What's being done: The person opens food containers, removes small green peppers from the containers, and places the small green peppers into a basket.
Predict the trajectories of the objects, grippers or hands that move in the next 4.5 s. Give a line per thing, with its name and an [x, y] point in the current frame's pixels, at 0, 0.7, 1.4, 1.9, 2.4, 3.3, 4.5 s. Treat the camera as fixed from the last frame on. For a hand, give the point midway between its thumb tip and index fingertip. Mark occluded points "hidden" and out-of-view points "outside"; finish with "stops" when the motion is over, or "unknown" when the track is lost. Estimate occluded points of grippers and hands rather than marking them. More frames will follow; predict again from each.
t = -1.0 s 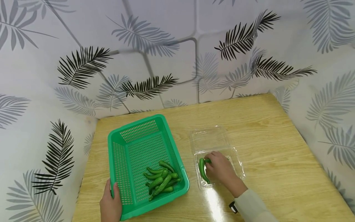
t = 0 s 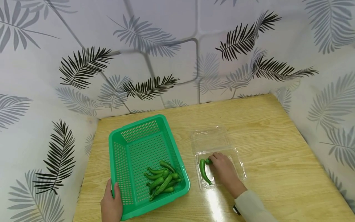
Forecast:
small green pepper: [210, 162] [212, 159] [179, 159] [160, 166] [144, 181] [137, 190] [144, 195]
right hand: [208, 158] [208, 156] [179, 155] [164, 162] [149, 175] [143, 183] [146, 184]

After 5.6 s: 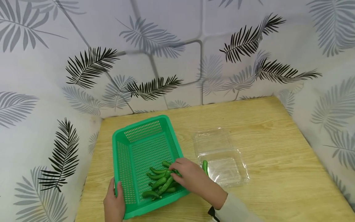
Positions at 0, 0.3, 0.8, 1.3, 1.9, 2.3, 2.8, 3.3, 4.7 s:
small green pepper: [205, 168] [205, 168] [205, 168] [207, 172] [206, 169] [207, 165] [199, 159] [174, 168] [156, 168]
right hand: [172, 168] [186, 162] [203, 162] [204, 165] [204, 166] [206, 162] [199, 157] [177, 165] [164, 167]

